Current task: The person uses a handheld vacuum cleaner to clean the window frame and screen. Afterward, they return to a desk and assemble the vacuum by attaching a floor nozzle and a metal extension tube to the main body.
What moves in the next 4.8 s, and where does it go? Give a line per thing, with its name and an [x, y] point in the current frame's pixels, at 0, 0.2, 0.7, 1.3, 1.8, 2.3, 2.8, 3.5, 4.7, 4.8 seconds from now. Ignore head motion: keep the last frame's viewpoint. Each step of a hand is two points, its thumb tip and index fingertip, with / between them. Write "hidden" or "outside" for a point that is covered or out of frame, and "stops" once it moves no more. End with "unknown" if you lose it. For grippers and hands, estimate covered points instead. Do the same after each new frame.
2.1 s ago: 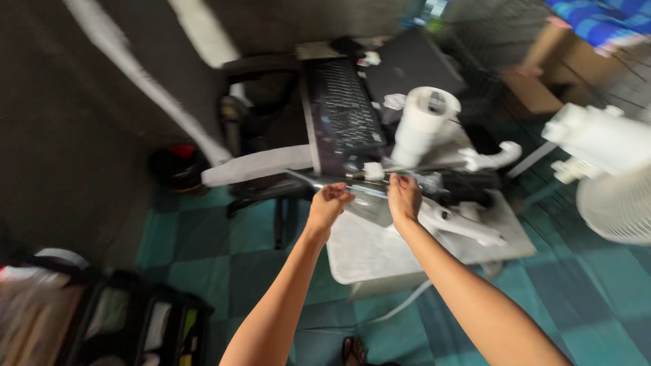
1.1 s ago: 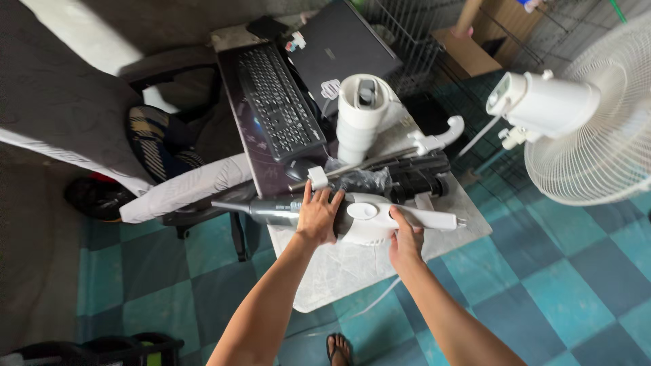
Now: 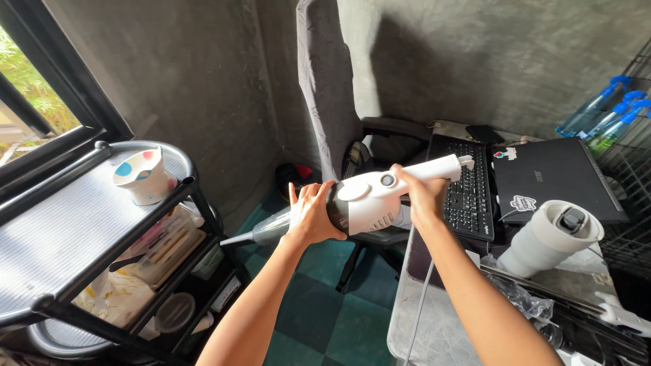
white handheld vacuum cleaner: [356, 203] [356, 199] [345, 190] [308, 138] [233, 82] [171, 67] [141, 74] [97, 88] outside outside
left hand: [342, 238]/[332, 182] [343, 235]/[328, 181] [336, 230]/[318, 175] [299, 132]/[301, 114] [230, 75]/[230, 48] [169, 65]/[163, 39] [175, 65]/[152, 41] [99, 81]/[69, 58] outside outside
right hand: [395, 171]/[409, 166] [396, 158]/[406, 151] [391, 125]/[387, 128] [329, 77]/[332, 84] [269, 12]/[272, 28] outside/[204, 17] [176, 8]/[185, 19] [104, 26]/[110, 31] outside outside

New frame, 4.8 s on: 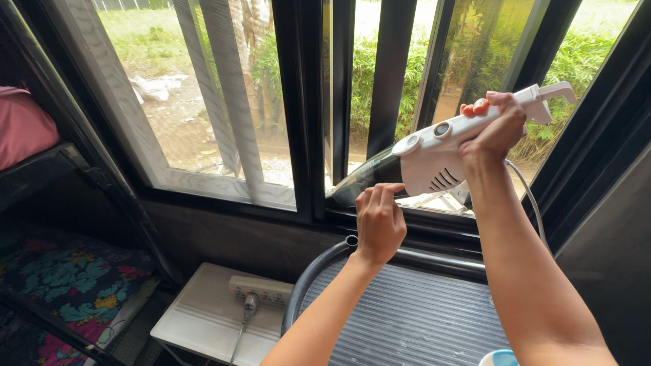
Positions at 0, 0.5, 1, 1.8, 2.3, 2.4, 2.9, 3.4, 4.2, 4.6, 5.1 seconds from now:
white handheld vacuum cleaner: [427, 160] [427, 156] [426, 155] [480, 171] [437, 174] [432, 172] [469, 169] [601, 202] outside [619, 200] [622, 198]
left hand: [394, 203]/[402, 185] [400, 204]/[406, 185] [399, 203]/[403, 185] [402, 193]/[410, 178] [339, 182]/[345, 169] [328, 184]/[332, 169] [372, 182]/[380, 167] [451, 199]/[461, 186] [460, 203]/[471, 189] [436, 201]/[443, 186] [442, 205]/[450, 191]
right hand: [496, 95]/[498, 98] [490, 86]/[496, 91] [492, 79]/[494, 83] [572, 91]/[574, 101] [505, 107]/[510, 112] [498, 103]/[500, 108] [549, 94]/[552, 101] outside outside outside outside

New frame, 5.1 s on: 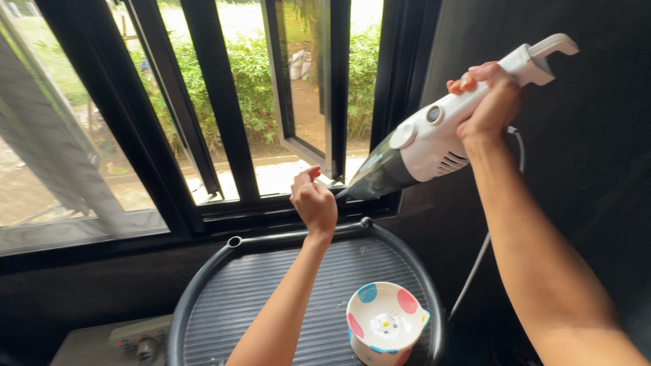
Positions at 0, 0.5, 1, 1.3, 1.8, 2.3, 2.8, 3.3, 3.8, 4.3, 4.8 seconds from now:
white handheld vacuum cleaner: [425, 146] [430, 148] [450, 156] [472, 151] [420, 153] [317, 156] [283, 147] [278, 145] [300, 146] [324, 142] [307, 152]
left hand: [315, 185]/[318, 170] [331, 181]/[336, 169] [334, 183]/[337, 169] [347, 182]/[352, 168] [323, 185]/[326, 172] [236, 199]/[239, 185] [200, 200]/[202, 185] [202, 197]/[204, 181] [213, 197]/[215, 181] [222, 190]/[225, 175] [226, 190]/[227, 176]
right hand: [479, 73]/[484, 73] [487, 77]/[492, 76] [502, 88]/[510, 88] [526, 80]/[533, 82] [466, 83]/[469, 84] [353, 81]/[356, 85] [314, 72]/[315, 77] [310, 73]/[309, 76] [340, 67]/[341, 73] [363, 65]/[365, 70] [346, 76]/[347, 82]

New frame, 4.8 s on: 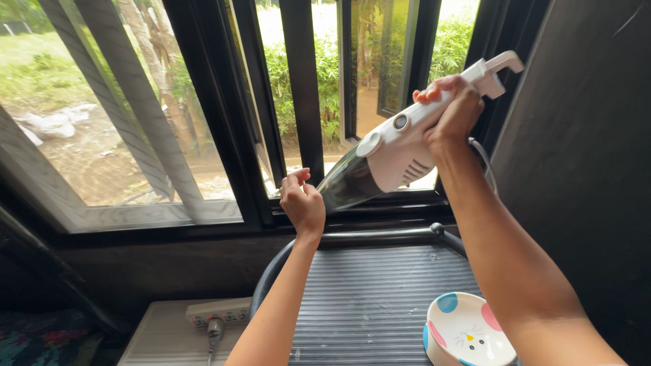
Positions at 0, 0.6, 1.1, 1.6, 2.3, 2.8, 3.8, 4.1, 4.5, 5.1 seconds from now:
white handheld vacuum cleaner: [393, 156] [481, 170] [580, 175] [579, 162] [409, 154] [348, 155] [419, 160] [382, 173] [351, 173] [352, 167]
black-framed sliding window screen: [117, 122] [117, 122] [117, 122] [117, 122] [117, 122] [117, 122] [117, 122] [117, 122] [75, 112] [86, 93]
left hand: [305, 186]/[307, 173] [361, 189]/[366, 174] [420, 190]/[425, 177] [410, 195]/[414, 181] [288, 204]/[289, 189] [260, 197]/[258, 183] [308, 193]/[308, 178] [258, 203]/[255, 189] [249, 167]/[243, 157] [274, 146]/[271, 138]
right hand: [445, 81]/[445, 87] [554, 95]/[556, 101] outside outside [456, 83]/[463, 88] [389, 84]/[393, 88] [487, 86]/[488, 93] [453, 101]/[444, 109] [404, 100]/[403, 107] [404, 100]/[405, 106]

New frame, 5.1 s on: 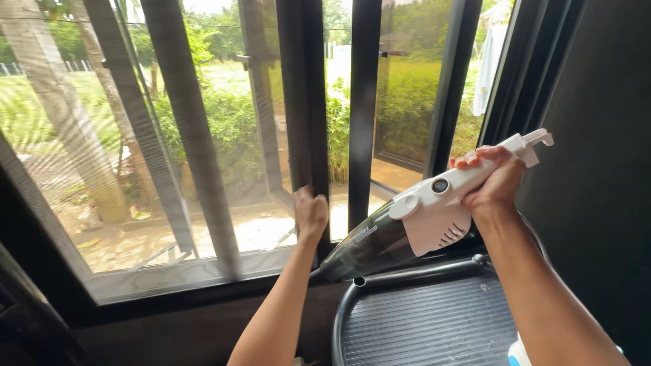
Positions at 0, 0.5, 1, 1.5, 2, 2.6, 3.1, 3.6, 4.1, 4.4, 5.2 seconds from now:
white handheld vacuum cleaner: [429, 217] [429, 214] [370, 212] [341, 211] [369, 220] [375, 226] [372, 225] [378, 228] [382, 222] [358, 223] [331, 233]
black-framed sliding window screen: [173, 147] [282, 148] [271, 148] [328, 146] [407, 135] [420, 144] stops
black-framed sliding window screen: [163, 147] [163, 147] [163, 147] [163, 147] [163, 147] [163, 147] [271, 152] [314, 154] [412, 138] hidden hidden
left hand: [318, 198]/[310, 189] [240, 196]/[201, 186] [171, 208]/[133, 205] [217, 198]/[204, 190] [274, 183]/[281, 192] [235, 185]/[200, 182] [222, 188]/[217, 189] [228, 208]/[200, 199] [276, 209]/[260, 201] [209, 243]/[204, 232] [292, 267]/[290, 265]
right hand: [488, 150]/[487, 155] [492, 146]/[493, 152] [418, 142]/[420, 149] [380, 144]/[382, 148] [411, 153]/[416, 158] [419, 161]/[423, 164] [420, 157]/[421, 162] [428, 159]/[428, 164] [434, 157]/[435, 162] [401, 159]/[404, 165] [374, 171]/[375, 177]

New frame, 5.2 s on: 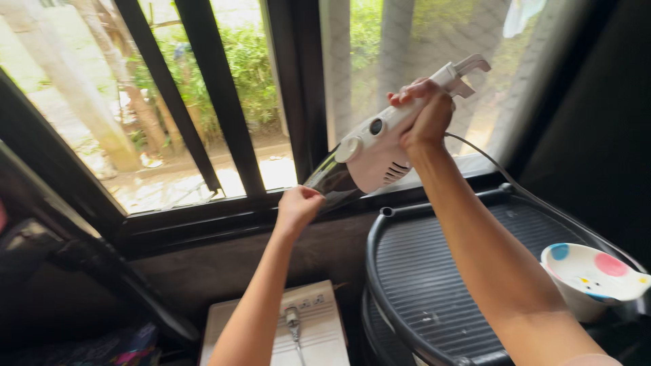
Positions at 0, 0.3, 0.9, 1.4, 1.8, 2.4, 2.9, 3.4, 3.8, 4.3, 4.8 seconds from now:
white handheld vacuum cleaner: [370, 158] [428, 157] [480, 153] [357, 179] [328, 189] [335, 170] [342, 167] [281, 189] [172, 199] [157, 173] [135, 186]
left hand: [322, 197]/[318, 196] [347, 181]/[338, 176] [363, 180]/[352, 175] [327, 178]/[305, 151] [357, 188]/[337, 125] [359, 156]/[354, 104] [360, 150]/[357, 103] [293, 167]/[284, 126] [182, 178]/[169, 135] [171, 153]/[157, 108] [144, 169]/[129, 123]
right hand: [418, 88]/[419, 95] [485, 87]/[486, 92] [565, 54]/[558, 62] [391, 86]/[394, 92] [371, 109]/[373, 113] [379, 98]/[380, 102] [378, 93]/[382, 96] [308, 116]/[309, 118] [185, 127]/[188, 126] [178, 100]/[178, 100] [141, 114]/[146, 111]

